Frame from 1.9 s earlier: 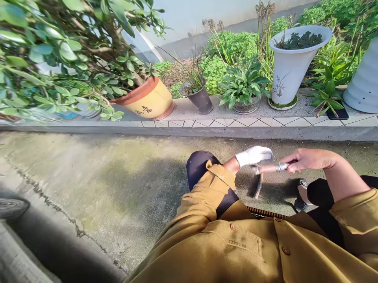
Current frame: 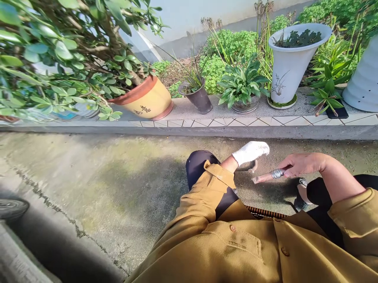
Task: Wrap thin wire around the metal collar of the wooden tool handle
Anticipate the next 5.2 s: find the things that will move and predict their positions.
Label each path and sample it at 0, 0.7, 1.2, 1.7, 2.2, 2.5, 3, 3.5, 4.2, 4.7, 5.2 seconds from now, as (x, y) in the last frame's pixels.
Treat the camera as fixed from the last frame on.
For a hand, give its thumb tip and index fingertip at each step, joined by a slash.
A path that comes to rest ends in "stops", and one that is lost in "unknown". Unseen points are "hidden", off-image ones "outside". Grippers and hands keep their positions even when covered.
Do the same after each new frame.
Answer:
wooden tool handle with wire-wrapped collar: hidden (303, 153) (303, 138) (308, 157) (297, 140) (293, 137) (292, 134) (296, 134) (291, 155) (304, 150) (292, 148)
short bent stick wound with thin wire: (251, 167) (255, 171) (261, 167) (262, 166) (263, 164) (267, 161) (260, 167) (257, 174) (255, 170) stops
left hand: (268, 151)/(267, 155) (275, 165)/(273, 168) (273, 152)/(272, 157) unknown

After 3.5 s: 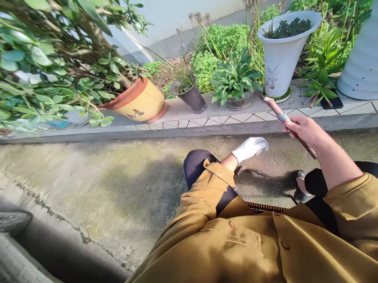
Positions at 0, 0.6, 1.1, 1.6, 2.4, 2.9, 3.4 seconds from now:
wooden tool handle with wire-wrapped collar: (291, 127) (286, 150) (300, 143) (286, 142) (281, 158) (293, 131) (284, 165)
left hand: (267, 146)/(267, 151) (270, 146)/(267, 149) (268, 151)/(265, 155) (264, 142)/(262, 147) (263, 145)/(261, 148) (274, 159)/(272, 162) (267, 148)/(263, 152)
right hand: (281, 122)/(279, 126) (279, 155)/(280, 157) (284, 143)/(286, 145) (278, 145)/(281, 150) (273, 165)/(270, 166) (281, 128)/(285, 130) (277, 169)/(278, 165)

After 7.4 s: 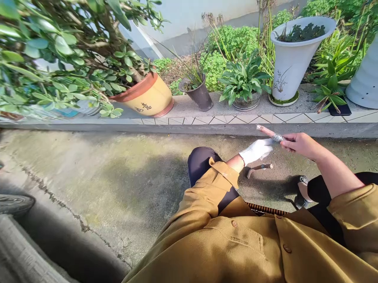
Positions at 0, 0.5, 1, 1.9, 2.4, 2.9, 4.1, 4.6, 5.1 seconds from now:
wooden tool handle with wire-wrapped collar: (287, 142) (276, 144) (284, 148) (285, 148) (285, 146) (276, 141) (304, 136) (289, 152) (305, 115)
short bent stick wound with thin wire: (258, 167) (257, 169) (257, 169) (257, 169) (257, 169) (257, 169) (258, 161) (254, 161) (251, 163)
right hand: (278, 142)/(278, 147) (252, 146)/(249, 136) (141, 273)/(152, 261) outside outside/(120, 282) (261, 138)/(259, 122) (296, 134)/(302, 142) (280, 155)/(274, 155) (296, 118)/(295, 118)

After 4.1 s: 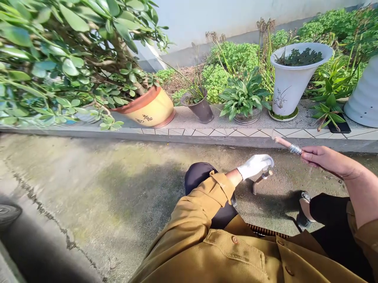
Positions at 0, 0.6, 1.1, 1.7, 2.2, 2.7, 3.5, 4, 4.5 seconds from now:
wooden tool handle with wire-wrapped collar: (307, 156) (291, 171) (307, 134) (290, 163) (307, 153) (284, 171) (289, 169) (298, 144) (289, 182)
short bent stick wound with thin wire: (260, 179) (256, 181) (253, 182) (255, 176) (253, 182) (256, 180) (256, 181) (257, 185) (255, 181)
left hand: (272, 164)/(272, 168) (267, 160)/(265, 164) (274, 167)/(273, 171) (265, 157)/(264, 160) (273, 169)/(271, 173) (264, 154)/(262, 158) (267, 152)/(266, 157) (275, 171)/(274, 174) (269, 165)/(268, 167)
right hand: (299, 155)/(305, 163) (283, 173)/(276, 173) (298, 137)/(297, 136) (285, 167)/(279, 166) (292, 152)/(291, 150) (279, 175)/(273, 173) (284, 174)/(276, 174) (290, 145)/(291, 147) (290, 190)/(282, 189)

